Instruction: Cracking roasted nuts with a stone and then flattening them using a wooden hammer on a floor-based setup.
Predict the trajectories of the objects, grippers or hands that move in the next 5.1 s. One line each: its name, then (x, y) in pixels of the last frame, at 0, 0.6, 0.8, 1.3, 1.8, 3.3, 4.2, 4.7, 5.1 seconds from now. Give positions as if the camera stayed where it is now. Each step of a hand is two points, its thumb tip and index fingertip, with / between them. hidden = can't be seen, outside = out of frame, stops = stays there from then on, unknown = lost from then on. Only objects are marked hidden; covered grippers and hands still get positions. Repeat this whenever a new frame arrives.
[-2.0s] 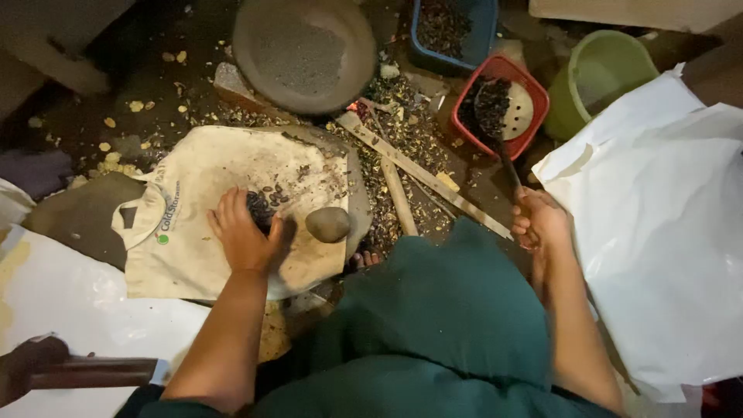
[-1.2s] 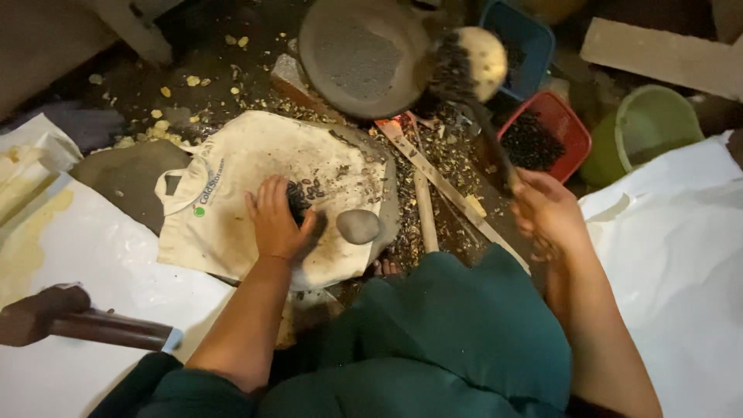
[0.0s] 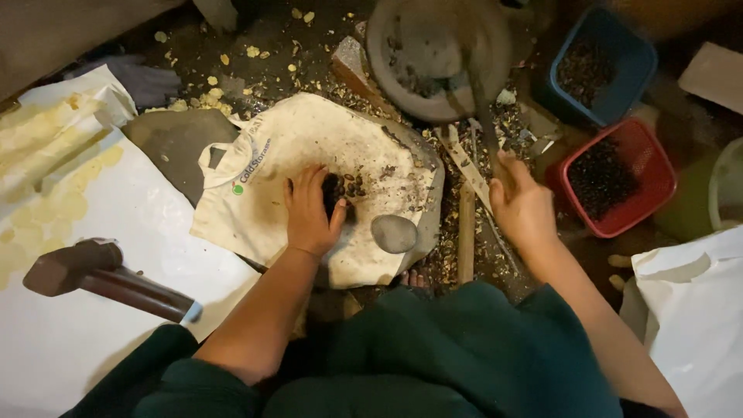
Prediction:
long-handled metal slotted ladle: (476, 87) (458, 99) stops
round grey stone: (395, 233) (381, 237) (387, 213) (356, 199) (365, 196) (357, 177) (352, 175) (342, 178) (343, 186)
left hand: (344, 201)/(324, 168) (347, 200)/(334, 172) (347, 198)/(349, 187) (339, 194)/(340, 178) (340, 201)/(340, 185) (329, 186)/(328, 181) (329, 188)/(325, 180) (324, 192)/(318, 171) (325, 189)/(319, 179)
right hand: (495, 179)/(502, 150) (380, 260)/(375, 230) (390, 235)/(388, 206) (358, 210)/(353, 176) (365, 209)/(368, 177) (357, 187)/(374, 148) (354, 185)/(360, 156) (349, 198)/(337, 168) (351, 203)/(348, 171)

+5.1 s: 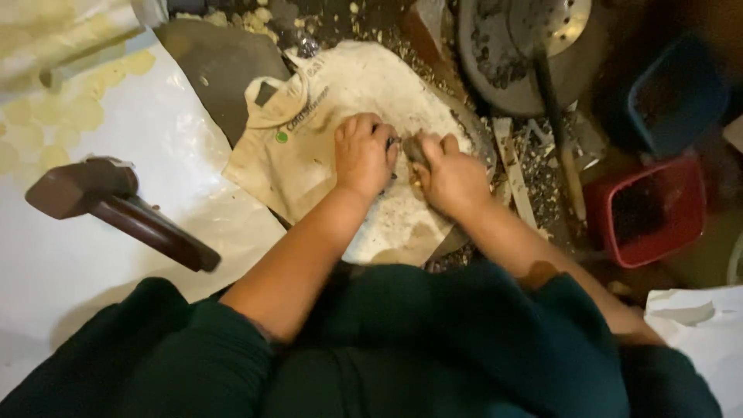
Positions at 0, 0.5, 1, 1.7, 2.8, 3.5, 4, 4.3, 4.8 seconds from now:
round grey stone: (419, 151) (434, 139) (427, 134) (425, 139) (429, 139) (417, 139) (414, 133) (416, 143) (411, 126)
left hand: (395, 148)/(395, 136) (389, 149)/(395, 131) (392, 150)/(393, 128) (392, 150)/(392, 132) (386, 149)/(388, 133) (391, 154)/(391, 138) (382, 148)/(380, 135) (383, 148)/(381, 139) (377, 147)/(376, 134)
right hand: (420, 170)/(427, 136) (433, 166)/(430, 127) (425, 145)/(442, 109) (421, 146)/(436, 111) (423, 151)/(437, 122) (415, 150)/(428, 114) (412, 146)/(427, 115) (409, 163)/(419, 125) (406, 138)/(423, 108)

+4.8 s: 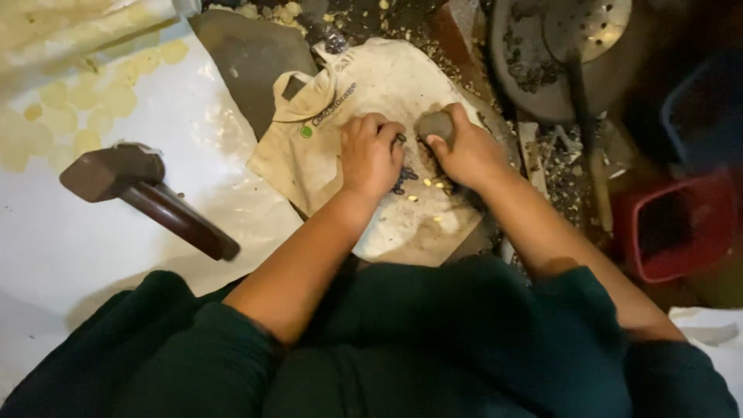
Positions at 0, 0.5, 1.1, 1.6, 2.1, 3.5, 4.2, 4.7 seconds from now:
round grey stone: (435, 127) (433, 125) (432, 143) (433, 129) (428, 132) (408, 129) (423, 123) (437, 128)
left hand: (400, 145)/(401, 132) (398, 151)/(399, 134) (404, 155)/(406, 141) (398, 150)/(397, 136) (402, 148)/(399, 128) (371, 140)/(380, 126) (387, 141)/(396, 125) (386, 146)/(399, 125)
right hand: (430, 138)/(448, 109) (426, 144)/(441, 115) (432, 167)/(443, 136) (428, 143)/(443, 115) (427, 144)/(443, 108) (409, 147)/(422, 119) (422, 135)/(440, 108) (436, 148)/(450, 118)

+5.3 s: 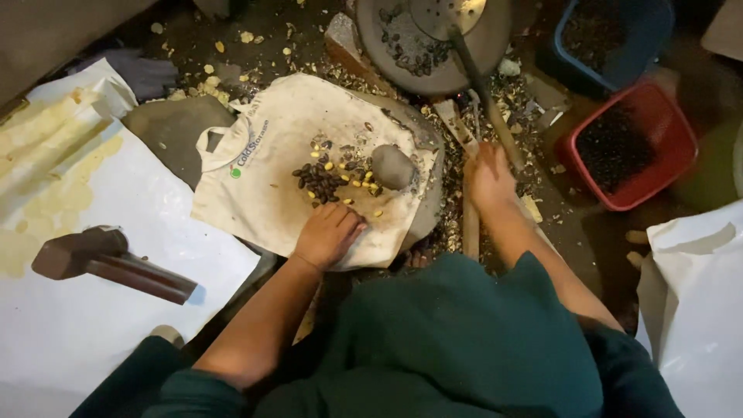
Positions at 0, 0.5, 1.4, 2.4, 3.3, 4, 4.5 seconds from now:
round grey stone: (392, 167) (392, 167) (408, 167) (417, 155) stops
long flat wooden slat: (502, 192) (524, 190) (513, 180) stops
left hand: (364, 228)/(355, 222) (365, 232)/(355, 226) (326, 218)/(320, 200) (332, 208)/(331, 196) (327, 180)/(326, 184) (323, 155)/(325, 149) (324, 149)/(323, 146)
right hand: (470, 161)/(480, 143) (475, 165)/(488, 157) (398, 184)/(392, 154) (381, 217)/(379, 212) (370, 172)/(377, 169) (370, 182)/(376, 178) (357, 178)/(360, 169)

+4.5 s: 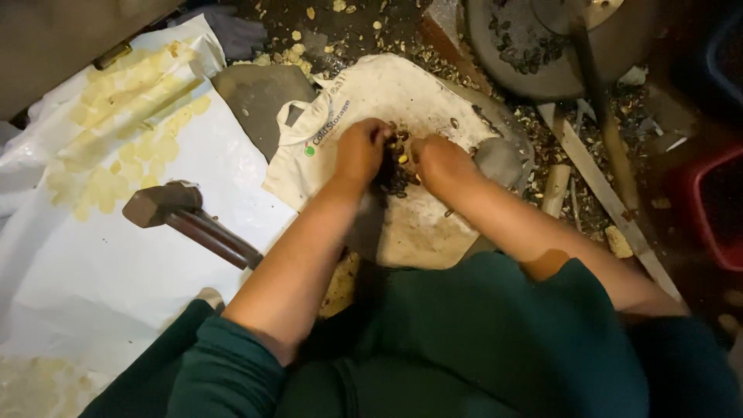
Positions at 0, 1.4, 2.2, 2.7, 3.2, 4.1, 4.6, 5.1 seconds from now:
brown block-headed hammer: (182, 218) (182, 218) (182, 218) (182, 218) (182, 218) (182, 218) (197, 229) (1, 185)
handful of yellow nut kernels: hidden (334, 173) (321, 176) (359, 175) (349, 170) (122, 210) hidden hidden
left hand: (385, 131)/(384, 127) (333, 150)/(342, 154) (319, 146)/(325, 158) (354, 155)/(368, 151) (355, 141)/(363, 148) (135, 181)/(145, 184) (158, 236)/(152, 227) (181, 212)/(169, 208)
right hand: (414, 166)/(419, 157) (401, 140)/(396, 133) (392, 174)/(389, 164) (409, 131)/(402, 119) (417, 180)/(414, 163) (250, 255)/(260, 225) (247, 225)/(252, 197) (93, 195)/(106, 177)

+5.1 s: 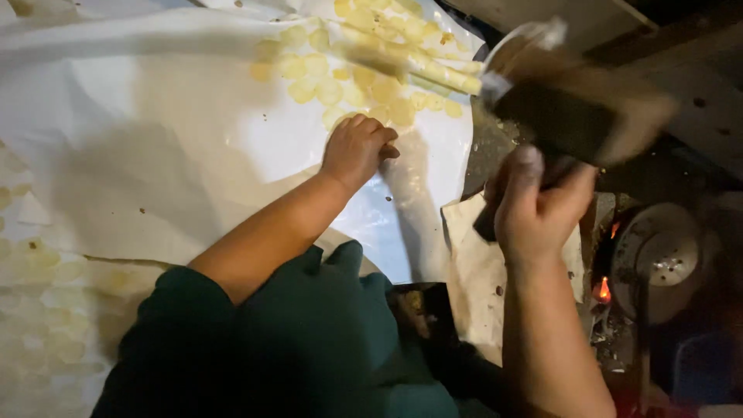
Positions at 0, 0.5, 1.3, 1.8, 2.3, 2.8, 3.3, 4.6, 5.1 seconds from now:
brown block-headed hammer: (557, 122) (454, 142) (439, 148) (413, 154) (411, 165) (400, 146) (404, 139) (435, 53) (372, 84)
left hand: (392, 151)/(391, 140) (372, 156)/(372, 144) (376, 158)/(373, 149) (356, 152)/(355, 136) (353, 152)/(353, 146) (347, 146)/(343, 135) (339, 152)/(343, 143) (346, 125)/(334, 118) (318, 150)/(322, 134)
right hand: (509, 154)/(524, 151) (436, 151)/(458, 144) (432, 161)/(446, 158) (406, 169)/(434, 158) (407, 173)/(431, 152) (402, 156)/(420, 137) (399, 153)/(420, 135) (416, 67)/(418, 62) (368, 111)/(391, 107)

